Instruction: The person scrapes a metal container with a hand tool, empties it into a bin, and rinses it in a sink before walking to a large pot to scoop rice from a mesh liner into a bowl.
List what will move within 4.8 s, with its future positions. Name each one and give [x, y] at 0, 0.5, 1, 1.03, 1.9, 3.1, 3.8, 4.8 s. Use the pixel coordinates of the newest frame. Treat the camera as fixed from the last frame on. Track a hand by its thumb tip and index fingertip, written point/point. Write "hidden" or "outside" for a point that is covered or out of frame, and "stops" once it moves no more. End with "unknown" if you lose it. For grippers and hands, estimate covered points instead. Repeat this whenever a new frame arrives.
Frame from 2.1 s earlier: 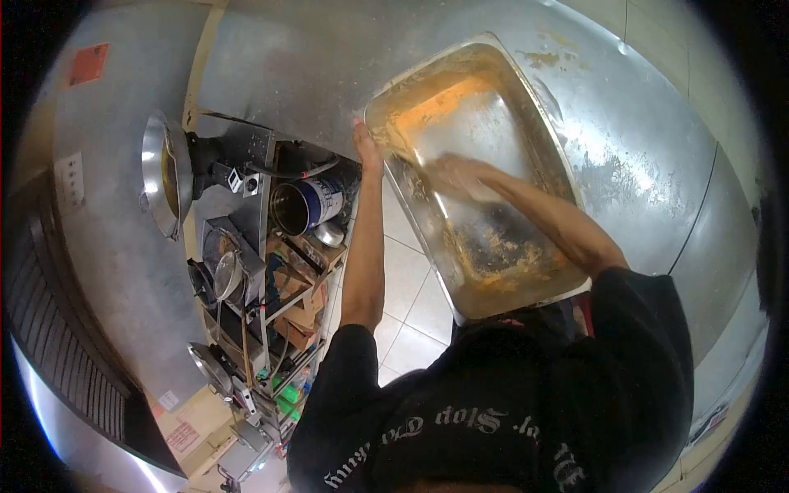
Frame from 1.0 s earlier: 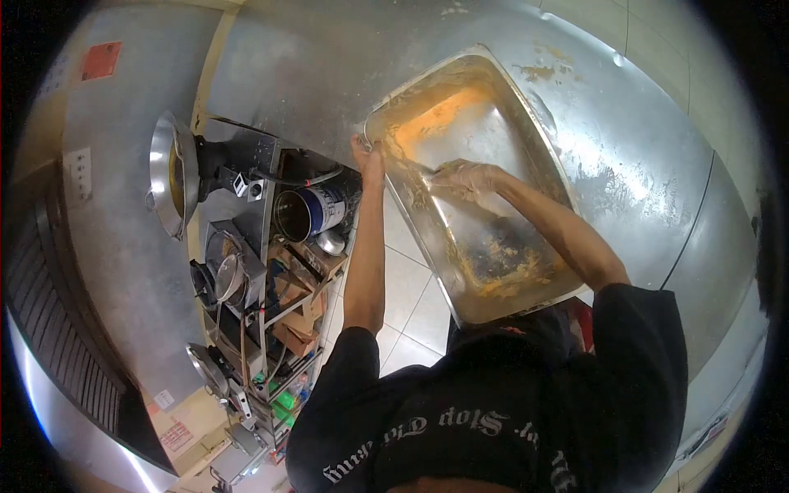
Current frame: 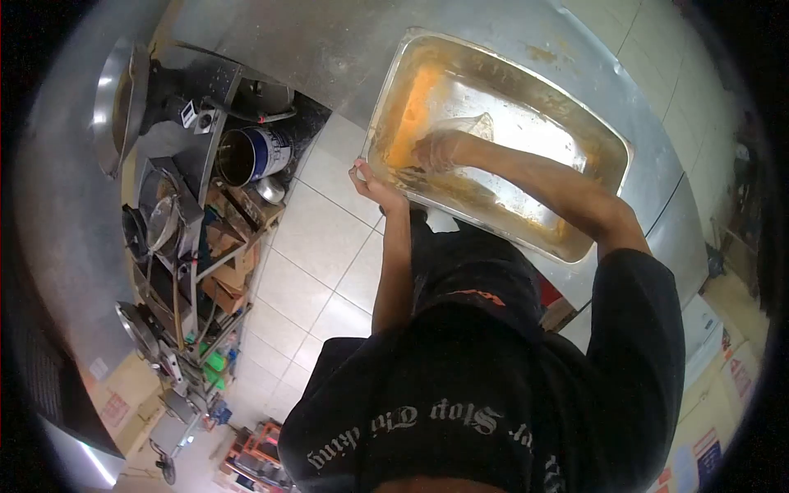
steel pan with orange residue: [496, 145] [498, 142] [503, 142] [503, 143] [515, 167] [516, 159] [517, 161] [535, 146]
metal scraper with dark handle: [413, 171] [410, 162] [409, 175] [413, 176] [446, 188] [467, 133] [443, 127] [469, 154]
left hand: [357, 159]/[364, 157] [360, 158]/[366, 156] [362, 163]/[367, 158] [362, 167]/[369, 162] [403, 211]/[404, 193] [414, 216]/[407, 194] [417, 217]/[408, 197] [427, 118]/[419, 104]
right hand: [419, 169]/[421, 168] [416, 150]/[412, 141] [416, 161]/[420, 157] [419, 164]/[423, 160] [462, 189]/[474, 176] [476, 130]/[496, 124] [457, 122]/[468, 103] [492, 140]/[508, 144]

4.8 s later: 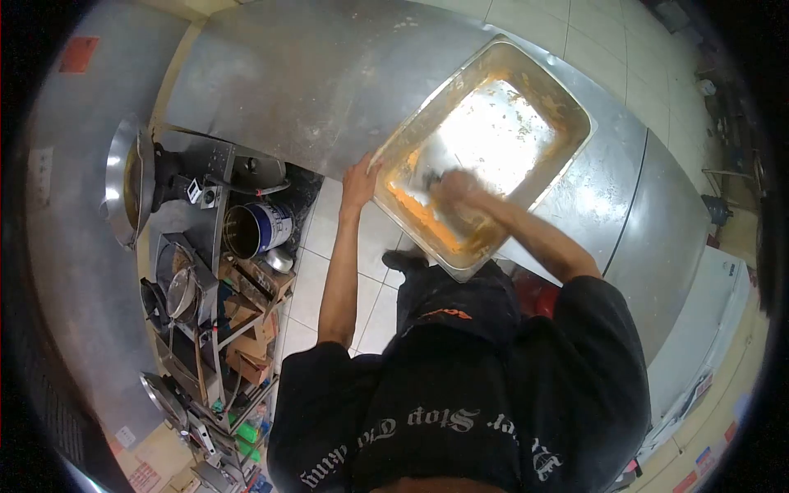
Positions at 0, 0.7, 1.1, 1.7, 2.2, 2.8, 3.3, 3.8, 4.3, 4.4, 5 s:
steel pan with orange residue: [483, 155] [469, 167] [465, 165] [468, 163] [470, 164] [468, 167] [462, 169] [459, 170] [456, 167] [453, 169] [460, 170]
metal scraper with dark handle: [433, 182] [448, 208] [428, 129] [406, 152] [443, 171] [404, 131] [424, 139] [454, 136] [454, 107] [460, 130] [435, 152]
left hand: [384, 159]/[377, 150] [423, 259]/[410, 238] [411, 205]/[387, 186] [417, 205]/[398, 181] [429, 214]/[407, 191] [446, 237]/[417, 216] [441, 235]/[413, 214] [438, 237]/[409, 212] [435, 232]/[408, 211] [435, 233]/[408, 211] [404, 180]/[397, 177]
right hand: [448, 164]/[465, 164] [451, 220]/[456, 214] [428, 144]/[432, 144] [403, 157]/[399, 160] [443, 175]/[442, 171] [406, 152]/[400, 145] [424, 151]/[423, 148] [449, 144]/[449, 137] [454, 127]/[455, 116] [459, 145]/[460, 133] [443, 151]/[449, 148]

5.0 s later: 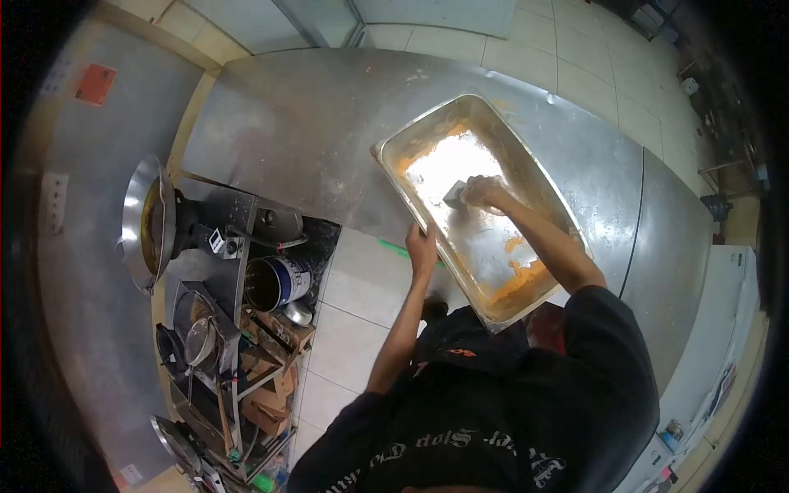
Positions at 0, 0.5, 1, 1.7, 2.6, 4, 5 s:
steel pan with orange residue: [481, 210] [487, 218] [495, 218] [493, 205] [485, 189] [395, 212] outside
metal scraper with dark handle: [456, 195] [428, 204] [418, 204] [417, 166] [490, 173] [567, 252] [520, 257]
left hand: [431, 223]/[424, 221] [389, 233]/[363, 231] [392, 234]/[372, 209] [392, 244]/[368, 219] [381, 234]/[359, 226] [319, 297]/[306, 289] outside
right hand: [464, 193]/[468, 190] [433, 208]/[438, 200] [421, 205]/[425, 202] [419, 163]/[428, 159] [497, 182]/[502, 177] [572, 267]/[569, 272] [456, 275]/[455, 260]

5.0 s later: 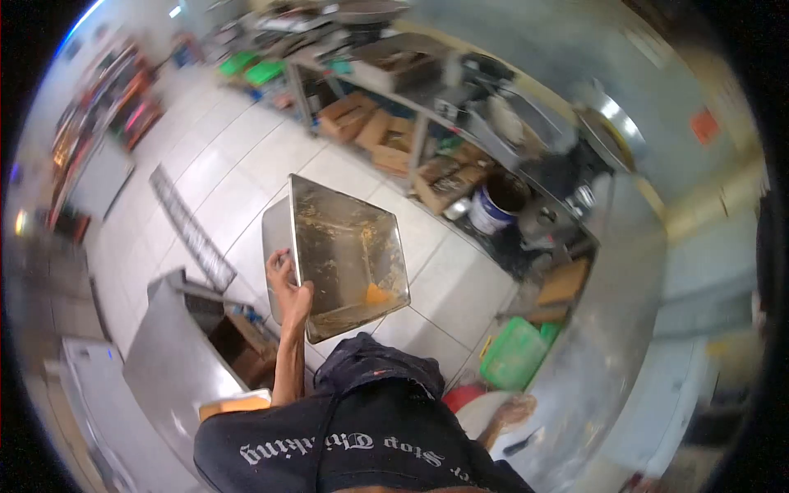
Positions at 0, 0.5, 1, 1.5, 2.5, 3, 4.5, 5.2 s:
steel pan with orange residue: [339, 256] [254, 241] [185, 180] [152, 175] [234, 97] [202, 90] [194, 84] [190, 80]
left hand: [302, 277]/[300, 253] [232, 274]/[226, 267] [171, 200]/[165, 197] [149, 196]/[142, 194] [210, 94]/[212, 89] [264, 73]/[270, 77] [225, 69]/[229, 69] [210, 63]/[212, 62]
right hand: [519, 393]/[527, 393] [446, 288]/[452, 288] [218, 152]/[217, 149] [141, 172]/[145, 175] [230, 100]/[236, 100] [213, 80]/[213, 90] [180, 71]/[181, 78] [183, 66]/[187, 72]

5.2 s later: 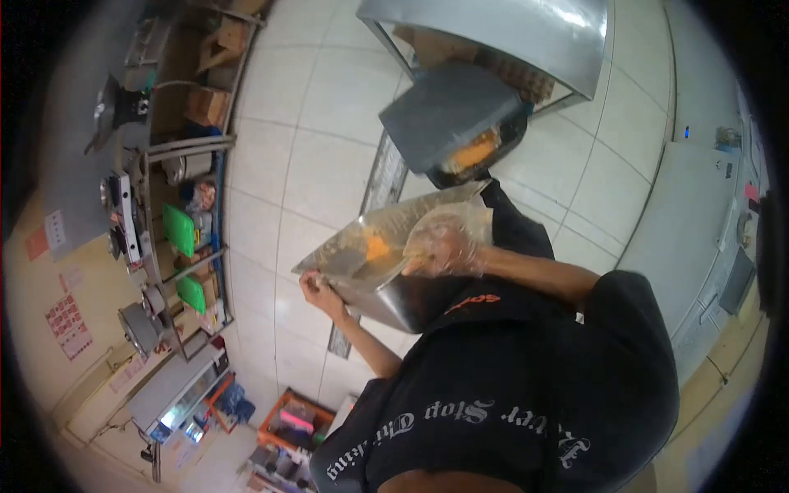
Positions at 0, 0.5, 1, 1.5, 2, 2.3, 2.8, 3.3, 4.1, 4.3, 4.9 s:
steel pan with orange residue: [394, 256] [458, 209] [463, 172] [476, 177] [482, 227] [545, 232] [636, 215] [667, 190] [623, 216] [613, 209] [573, 165]
left hand: [318, 274]/[316, 271] [386, 196]/[382, 194] [390, 159]/[388, 161] [402, 176]/[400, 176] [405, 236]/[400, 231] [467, 224]/[469, 214] [610, 182]/[610, 171] [642, 156]/[638, 149] [572, 218]/[555, 219] [549, 207]/[528, 211] [498, 140]/[481, 151]
right hand: [406, 269]/[412, 248] [495, 214]/[500, 194] [495, 164]/[489, 151] [496, 153]/[505, 148] [494, 279]/[511, 255] [547, 283]/[555, 273] [610, 281]/[622, 272] [665, 239]/[675, 230] [650, 212]/[649, 199] [645, 200]/[641, 189] [604, 155]/[604, 147]

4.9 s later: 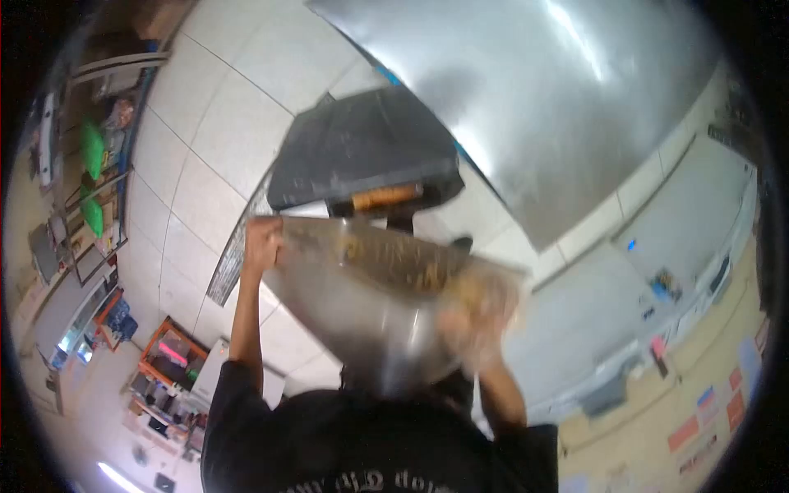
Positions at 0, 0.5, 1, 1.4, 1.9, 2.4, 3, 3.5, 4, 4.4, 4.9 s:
steel pan with orange residue: [385, 296] [503, 333] [638, 348] [672, 297] [720, 255] [747, 186] hidden hidden hidden hidden hidden
left hand: [284, 222]/[269, 225] [431, 252]/[423, 242] [583, 279]/[577, 266] [636, 182]/[615, 178] unknown
right hand: [455, 295]/[467, 281] [551, 355]/[572, 343] [639, 353]/[638, 361] [682, 325]/[674, 331] [724, 285]/[716, 290] [753, 195]/[750, 203] unknown

